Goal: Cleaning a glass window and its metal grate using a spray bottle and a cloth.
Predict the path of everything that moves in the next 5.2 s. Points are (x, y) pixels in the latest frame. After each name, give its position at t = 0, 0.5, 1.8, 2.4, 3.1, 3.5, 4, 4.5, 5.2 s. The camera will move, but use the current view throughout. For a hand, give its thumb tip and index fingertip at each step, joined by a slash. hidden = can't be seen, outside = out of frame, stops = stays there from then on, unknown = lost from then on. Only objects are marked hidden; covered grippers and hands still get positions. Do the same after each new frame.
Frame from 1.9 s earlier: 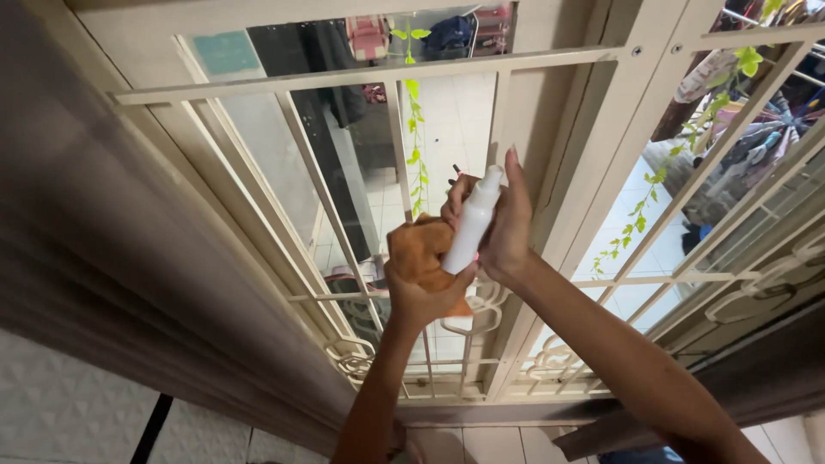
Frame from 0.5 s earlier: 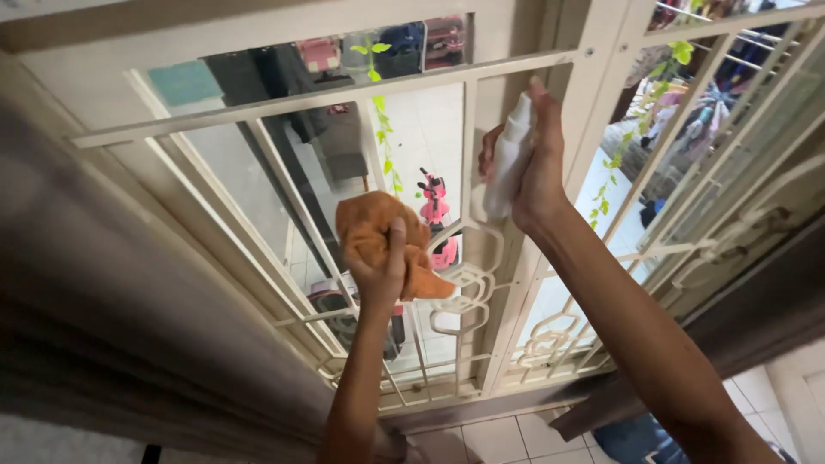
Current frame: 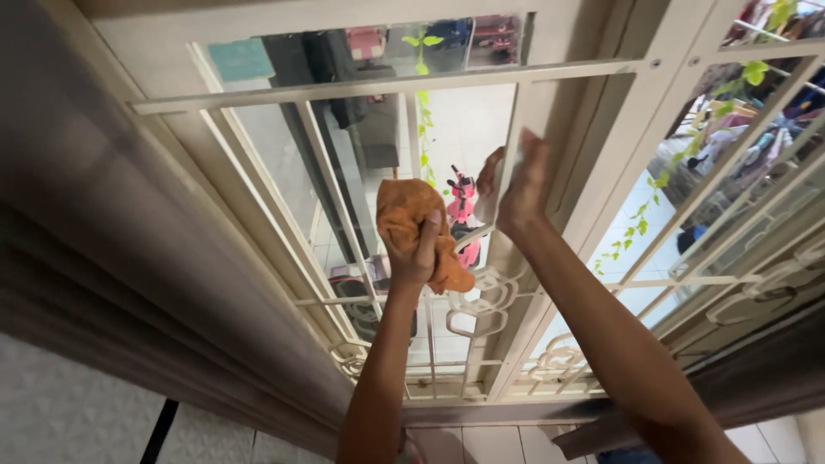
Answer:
white spray bottle: (533, 164) (521, 160) (461, 172) (418, 250) (254, 220) (315, 258) (379, 258) (308, 275) (460, 270)
orange cloth: (415, 229) (412, 227) (328, 252) (308, 272) (234, 294) (304, 284) (321, 296) (241, 341) (381, 303)
left hand: (434, 216)/(411, 195) (431, 213)/(414, 196) (351, 242)/(345, 233) (329, 264)/(304, 250) (259, 288)/(225, 271) (325, 285)/(280, 267) (344, 296)/(294, 269) (265, 326)/(247, 322) (403, 305)/(363, 277)
right hand: (551, 135)/(503, 149) (548, 133)/(501, 179) (518, 121)/(462, 171) (391, 253)/(415, 228) (220, 215)/(259, 210) (279, 247)/(319, 242) (347, 242)/(383, 243) (274, 271)/(304, 260) (469, 226)/(455, 262)

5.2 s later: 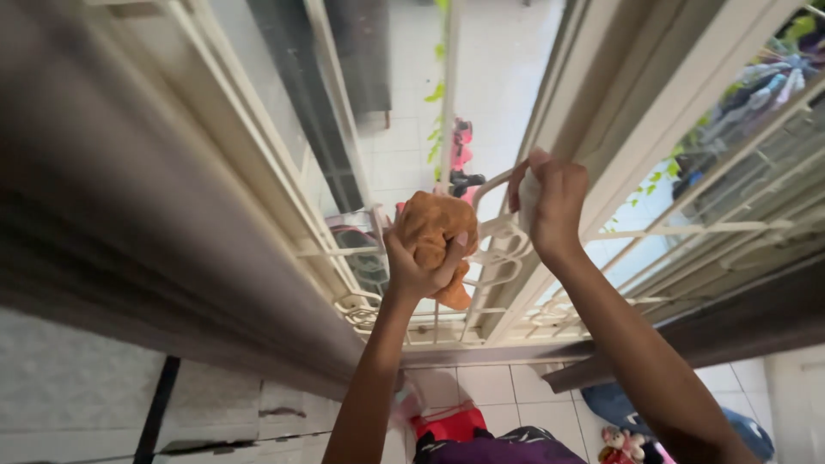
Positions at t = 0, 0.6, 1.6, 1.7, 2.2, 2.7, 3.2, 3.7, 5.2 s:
white spray bottle: (528, 200) (534, 165) (423, 160) (417, 154) (437, 142) (460, 139) (468, 145) (468, 146) (464, 159)
orange cloth: (436, 240) (509, 249) (544, 189) (574, 173) (533, 164) (503, 75) (496, 80) (496, 79) (566, 54)
left hand: (459, 240)/(414, 214) (527, 256)/(499, 180) (463, 159)/(416, 125) (445, 148)/(419, 130) (469, 146)/(458, 132) (492, 148)/(483, 143) (498, 156)/(490, 139) (498, 158)/(491, 135) (485, 166)/(481, 155)
right hand: (543, 152)/(520, 192) (590, 158)/(539, 140) (521, 195)/(568, 158) (556, 172)/(602, 149) (515, 135)/(545, 121) (486, 103)/(508, 53) (467, 125)/(484, 62) (467, 111)/(483, 66) (549, 59)/(589, 20)

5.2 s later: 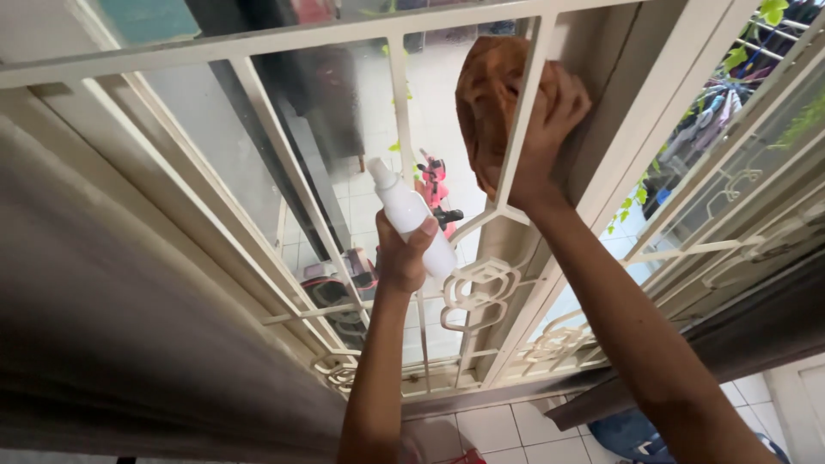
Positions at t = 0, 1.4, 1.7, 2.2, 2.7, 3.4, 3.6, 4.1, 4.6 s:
white spray bottle: (411, 218) (380, 176) (379, 176) (380, 173) (385, 176) (375, 180) (373, 173) (377, 182) (377, 174)
orange cloth: (495, 110) (405, 117) (432, 81) (408, 49) (449, 46) (430, 46) (428, 35) (446, 53) (436, 77)
left hand: (432, 224)/(429, 211) (397, 193)/(396, 152) (401, 188)/(397, 156) (401, 184)/(402, 152) (410, 182)/(405, 154) (395, 185)/(397, 161) (397, 181)/(398, 158) (402, 189)/(398, 159) (398, 182)/(399, 149)
right hand: (481, 115)/(511, 77) (389, 135)/(400, 102) (401, 74)/(424, 31) (372, 98)/(351, 56) (414, 55)/(450, 6) (356, 98)/(365, 15) (356, 112)/(357, 36) (414, 64)/outside (413, 56)/(447, 21)

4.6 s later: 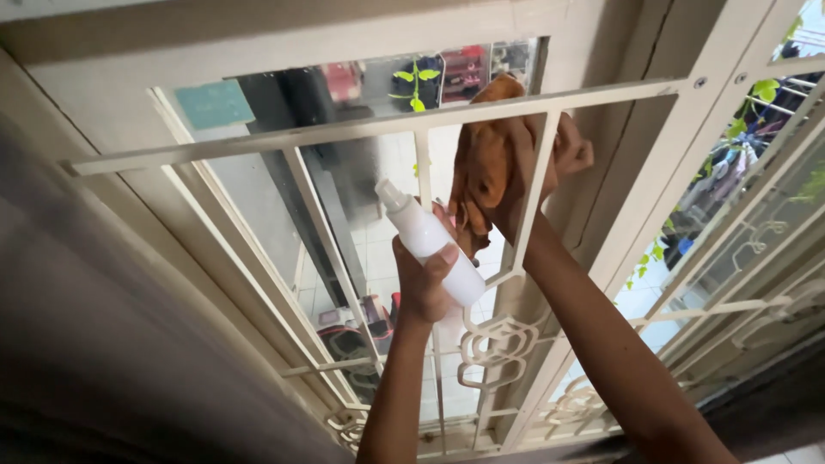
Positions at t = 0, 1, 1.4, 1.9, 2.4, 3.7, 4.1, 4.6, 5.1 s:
white spray bottle: (429, 242) (425, 247) (431, 248) (433, 249) (432, 249) (436, 258) (442, 264) (434, 346) (420, 337)
orange cloth: (487, 157) (473, 169) (465, 200) (470, 211) (479, 197) (512, 208) (560, 236) (534, 282) (503, 281)
left hand: (451, 251)/(449, 218) (450, 258)/(444, 226) (457, 260)/(457, 235) (458, 261)/(453, 236) (459, 260)/(452, 236) (463, 267)/(456, 240) (470, 273)/(462, 238) (467, 355)/(443, 273) (448, 344)/(426, 263)
right hand: (465, 139)/(500, 112) (451, 175)/(492, 120) (442, 208)/(442, 181) (443, 208)/(465, 190) (451, 189)/(477, 158) (523, 176)/(543, 169) (572, 200)/(575, 224) (544, 252)/(568, 243) (465, 290)/(453, 276)

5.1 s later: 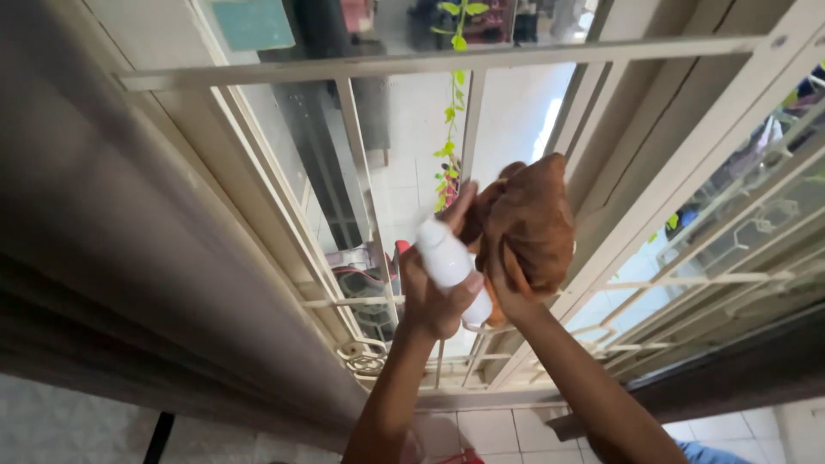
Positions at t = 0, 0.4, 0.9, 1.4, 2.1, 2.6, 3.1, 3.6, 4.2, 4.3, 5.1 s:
white spray bottle: (451, 267) (325, 229) (357, 225) (337, 219) (341, 216) (339, 217) (342, 217) (346, 215) (346, 208) stops
orange cloth: (528, 226) (525, 135) (455, 88) (383, 182) (361, 168) (371, 176) (378, 184) (386, 124) (385, 110) (364, 145) (345, 23)
left hand: (480, 275)/(463, 195) (357, 219)/(328, 209) (373, 237)/(372, 203) (356, 229)/(359, 197) (361, 223)/(357, 196) (361, 224)/(359, 196) (362, 222)/(358, 193) (365, 219)/(361, 192) (367, 214)/(360, 185) (364, 215)/(357, 183) (361, 210)/(352, 188)
right hand: (489, 230)/(477, 216) (483, 166)/(483, 139) (413, 81)/(453, 43) (346, 183)/(355, 166) (361, 167)/(349, 162) (350, 199)/(327, 174) (342, 198)/(315, 168) (354, 139)/(386, 71) (360, 129)/(366, 87) (346, 180)/(338, 142) (326, 55)/outside

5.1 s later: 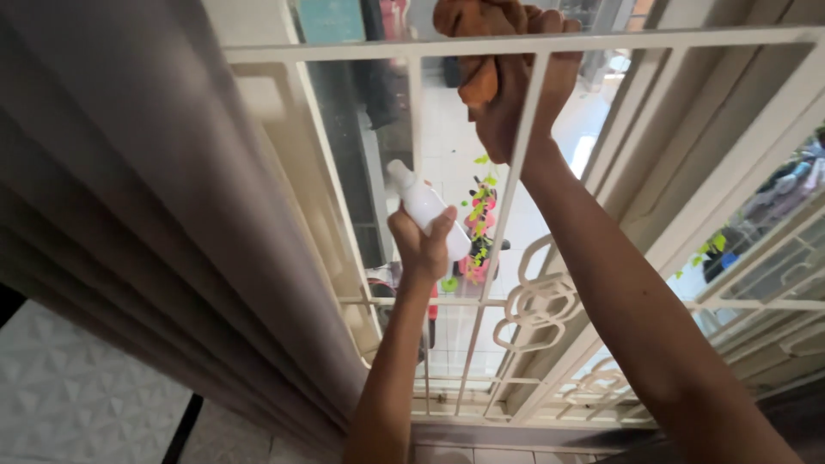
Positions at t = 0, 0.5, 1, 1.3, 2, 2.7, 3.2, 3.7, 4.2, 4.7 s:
white spray bottle: (428, 209) (432, 230) (419, 226) (415, 228) (404, 237) (342, 251) (323, 236) (326, 216) (320, 224) (311, 223)
orange cloth: (480, 41) (392, 68) (439, 126) (395, 167) (473, 140) (428, 276) (367, 166) (345, 128) (361, 104) (369, 204)
left hand: (452, 210)/(437, 192) (454, 227)/(435, 207) (439, 227)/(425, 208) (437, 228)/(424, 211) (425, 236)/(416, 209) (373, 241)/(338, 231) (342, 242)/(333, 213) (353, 222)/(342, 206) (345, 226)/(333, 210) (334, 223)/(324, 215)
right hand: (455, 68)/(485, 20) (394, 107)/(389, 54) (433, 140)/(468, 101) (393, 176)/(382, 147) (471, 156)/(485, 114) (408, 282)/(416, 265) (354, 197)/(377, 154) (342, 133)/(345, 104) (347, 107)/(364, 65) (356, 216)/(363, 186)

